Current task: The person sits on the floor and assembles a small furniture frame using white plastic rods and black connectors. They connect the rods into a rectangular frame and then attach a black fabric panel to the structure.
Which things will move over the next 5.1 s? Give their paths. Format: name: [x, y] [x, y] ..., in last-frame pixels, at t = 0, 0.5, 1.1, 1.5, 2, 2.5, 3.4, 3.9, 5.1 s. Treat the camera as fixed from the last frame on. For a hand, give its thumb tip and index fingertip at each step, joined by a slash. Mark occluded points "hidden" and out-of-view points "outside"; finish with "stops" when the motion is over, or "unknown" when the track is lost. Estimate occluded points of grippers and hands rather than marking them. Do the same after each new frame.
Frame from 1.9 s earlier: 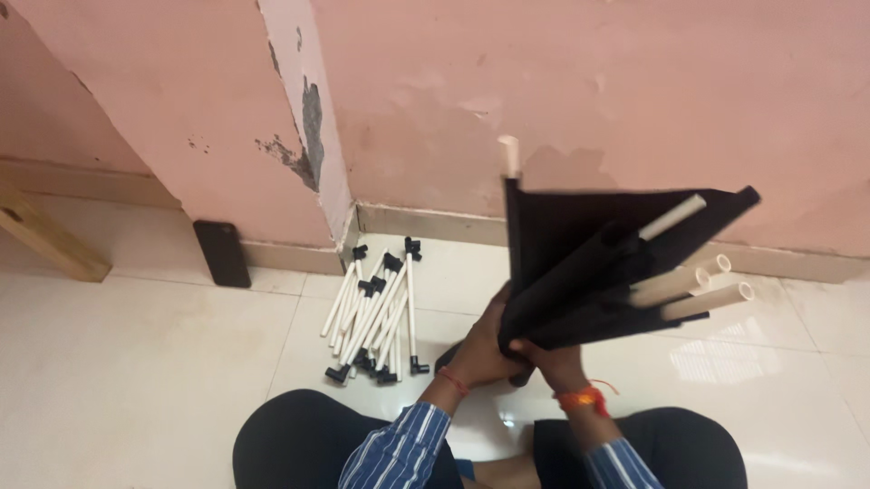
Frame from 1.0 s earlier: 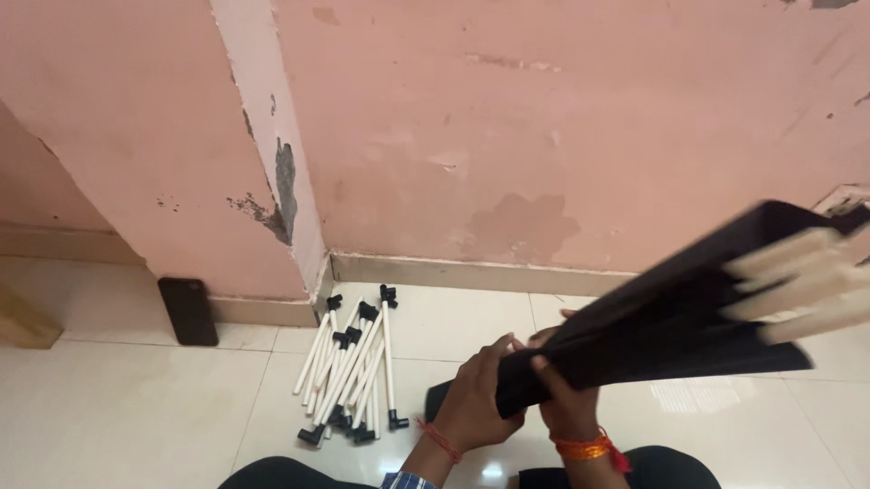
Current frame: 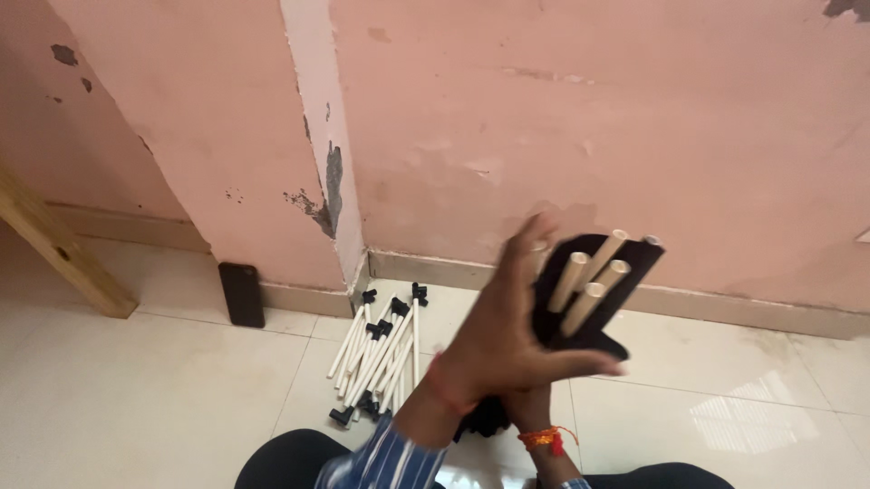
black fabric panels with white rods: [551, 340] [583, 351] [578, 340] [503, 353] [604, 411] [602, 419] [620, 416] stops
white rod with black end connectors: [416, 346] [416, 346] [416, 346] [416, 346] [416, 346] [416, 346] [480, 353] [541, 375] [522, 371]
short white rod: hidden hidden hidden hidden hidden hidden hidden [473, 373] [468, 392]
short white rod: hidden hidden hidden hidden hidden hidden [455, 361] [468, 367] [457, 385]
left hand: [591, 378]/[539, 232] [689, 344]/[679, 225] [649, 274]/[643, 249] [494, 303]/[483, 279] [409, 345]/[369, 320] [434, 369]/[411, 350] [483, 402]/[483, 395] [474, 409]/[461, 386] [449, 414]/[455, 397]
right hand: [489, 363]/[510, 333] [507, 371]/[518, 347] [515, 376]/[530, 352] [505, 397]/[516, 361] [618, 422]/[604, 394] [578, 449]/[584, 370] [554, 420]/[545, 393] [526, 416]/[526, 399] [538, 412]/[529, 403]

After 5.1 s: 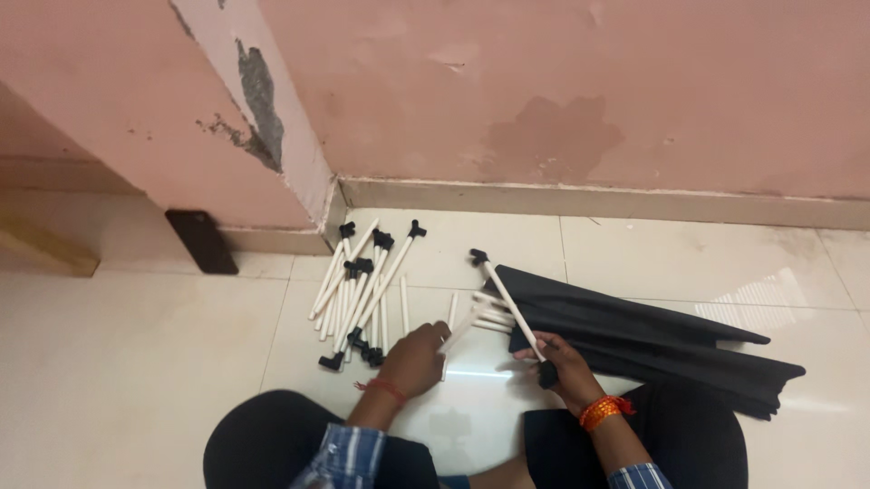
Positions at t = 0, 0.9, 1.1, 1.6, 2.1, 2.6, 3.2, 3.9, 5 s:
white rod with black end connectors: [514, 312] [494, 273] [495, 271] [462, 294] [385, 323] [356, 334] [399, 330] [402, 305] [406, 306]
short white rod: [459, 330] [497, 344] [493, 335] [443, 308] [420, 385] [429, 385] [454, 399] [444, 338] [474, 349]
short white rod: [450, 326] [450, 326] [450, 326] [450, 326] [450, 326] [450, 326] [438, 320] [406, 328] [406, 328]
left hand: [440, 355]/[446, 337] [470, 360]/[476, 344] [470, 351]/[470, 336] [443, 306]/[438, 298] [436, 347]/[429, 332] [434, 349]/[420, 332] [462, 357]/[455, 345] [461, 337]/[453, 327] [485, 360]/[481, 351]
right hand: [539, 341]/[530, 331] [558, 329]/[546, 316] [556, 333]/[547, 321] [493, 370]/[488, 363] [490, 376]/[483, 356] [516, 342]/[520, 306] [466, 405]/[466, 387] [476, 388]/[478, 372] [473, 383]/[479, 372]

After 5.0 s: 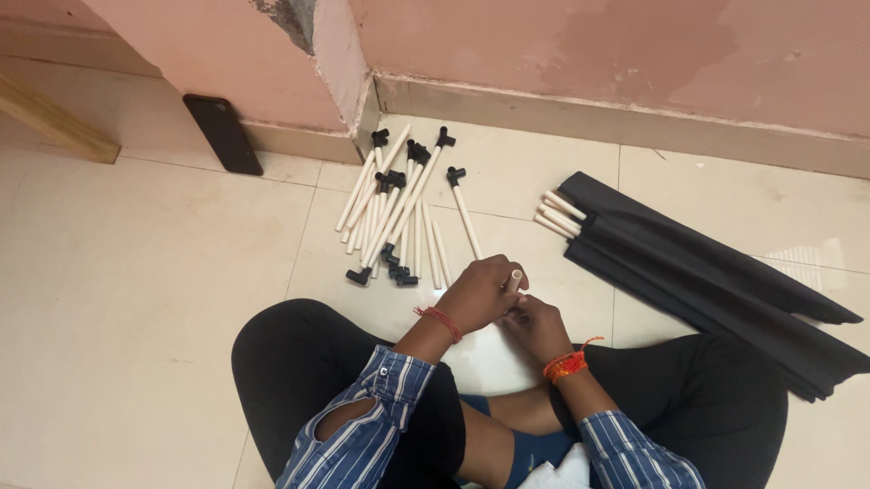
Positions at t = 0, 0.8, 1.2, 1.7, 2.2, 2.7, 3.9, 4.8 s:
white rod with black end connectors: [472, 239] [492, 238] [519, 240] [501, 237] [503, 240] [500, 242] [492, 305] [489, 304]
short white rod: [513, 287] [520, 308] [523, 305] [528, 310] [528, 307] [519, 309] [491, 404] [486, 405]
short white rod: [431, 244] [431, 244] [431, 244] [431, 244] [431, 244] [431, 244] [502, 210] [507, 215]
short white rod: [443, 258] [443, 258] [443, 258] [443, 258] [443, 258] [456, 285] [488, 266] [488, 266]
left hand: [524, 299]/[520, 289] [520, 309]/[518, 314] [522, 307]/[518, 307] [522, 316]/[520, 312] [522, 317]/[529, 307] [464, 267]/[467, 267] [496, 209]/[492, 201] [504, 216]/[498, 205]
right hand: [501, 318]/[508, 308] [507, 318]/[510, 304] [505, 320]/[512, 312] [514, 317]/[517, 314] [510, 313]/[513, 309] [500, 322]/[500, 310] [482, 393]/[479, 390] [483, 401]/[480, 392]

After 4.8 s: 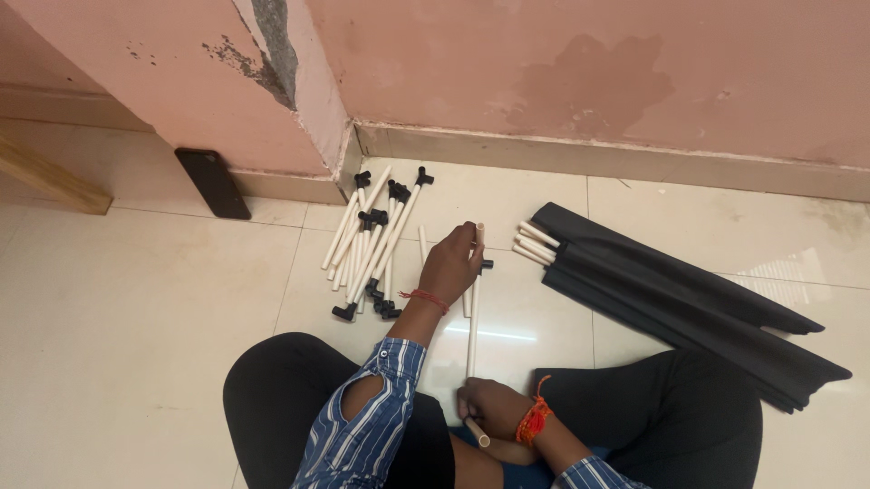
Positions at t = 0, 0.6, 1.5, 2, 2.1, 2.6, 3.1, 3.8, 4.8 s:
white rod with black end connectors: [473, 330] [474, 330] [473, 332] [478, 332] [485, 310] [532, 140] [431, 184] [472, 189] [531, 224]
short white rod: [476, 431] [478, 432] [481, 430] [458, 433] [454, 425] [522, 149] [493, 148] [464, 147] [507, 176]
short white rod: [480, 243] [481, 243] [488, 243] [487, 243] [498, 238] [500, 247] [463, 273] [467, 280] [506, 314]
left hand: [480, 245]/[474, 235] [484, 246]/[476, 240] [491, 251]/[481, 245] [487, 236]/[500, 233] [485, 222]/[506, 229] [500, 268]/[505, 250] [465, 281]/[470, 275] [457, 289]/[462, 281] [500, 333]/[500, 312]
right hand: [473, 426]/[469, 418] [471, 425]/[470, 418] [471, 423]/[468, 420] [474, 403]/[457, 395] [481, 375]/[472, 362] [506, 356]/[504, 322] [497, 356]/[492, 336] [496, 368]/[487, 348] [539, 312]/[523, 299]

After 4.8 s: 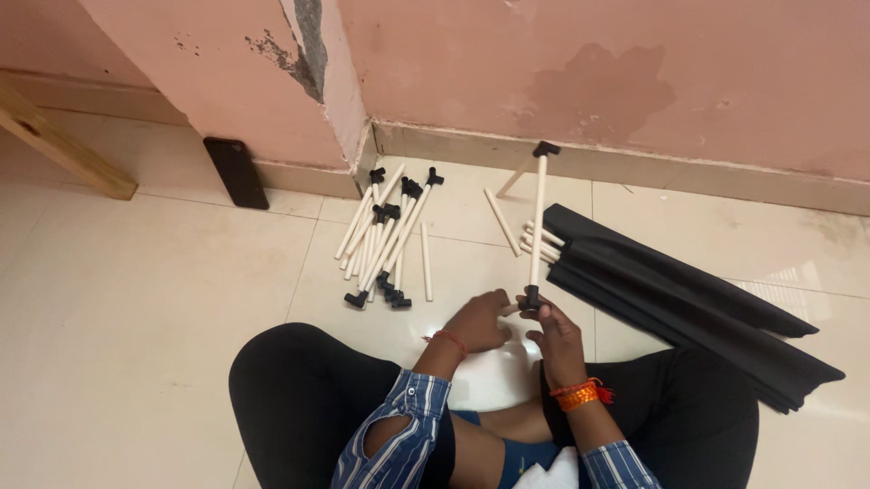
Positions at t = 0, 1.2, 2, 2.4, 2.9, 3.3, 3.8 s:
white rod with black end connectors: [538, 224] [510, 225] [511, 230] [513, 227] [493, 224] [496, 217] [561, 272]
short white rod: [517, 177] [505, 177] [505, 182] [504, 181] [489, 181] [477, 170] [515, 208]
short white rod: [511, 308] hidden hidden hidden hidden hidden [481, 322]
left hand: [505, 328]/[505, 308] [508, 284]/[513, 300] [517, 288]/[511, 269] [530, 286]/[507, 261] [523, 309]/[494, 239] [524, 303]/[500, 240] [444, 248]/[432, 224]
right hand: [542, 308]/[527, 296] [496, 350]/[497, 330] [496, 347]/[499, 339] [488, 348]/[500, 320] [625, 303]/[660, 274] [525, 344]/[535, 308] [500, 349]/[498, 345]

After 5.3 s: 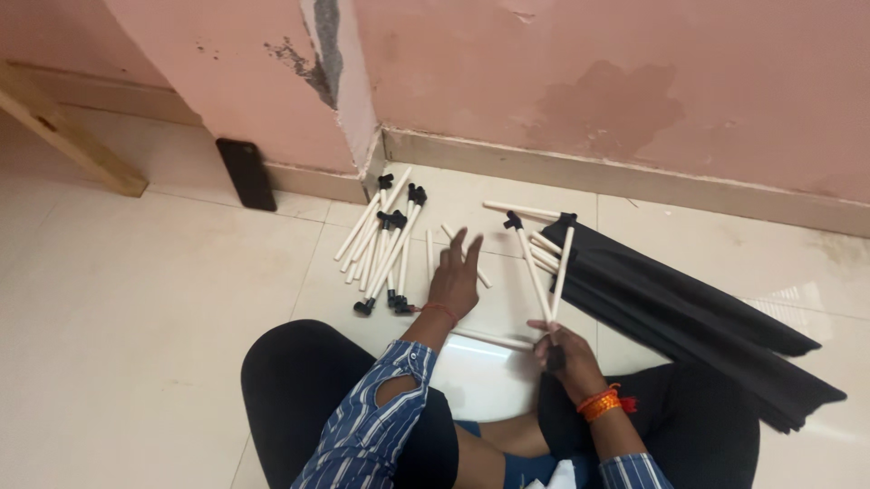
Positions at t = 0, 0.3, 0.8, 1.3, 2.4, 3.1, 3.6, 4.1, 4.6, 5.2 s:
short white rod: [466, 255] [461, 269] [493, 295] [506, 305] [504, 312] [501, 320] [519, 331] [518, 319] stops
white rod with black end connectors: [534, 285] [551, 283] [549, 273] [554, 264] [555, 268] [550, 263] [545, 264] [569, 247] [576, 243] [587, 229]
left hand: [472, 278]/[481, 235] [474, 300]/[485, 289] [505, 310]/[513, 302] [527, 321]/[534, 313] [533, 323]/[536, 319] [534, 329]/[536, 318] [511, 335]/[501, 350] [521, 330]/[508, 326] [523, 316]/[512, 305] [443, 292]/[442, 281]
right hand: [554, 326]/[529, 328] [572, 322]/[548, 309] [564, 329]/[562, 299] [571, 325]/[569, 299] [558, 332]/[561, 312] [551, 332]/[554, 315] [558, 324]/[557, 307] [568, 319]/[567, 303] [568, 321]/[571, 303] [575, 321]/[589, 296]

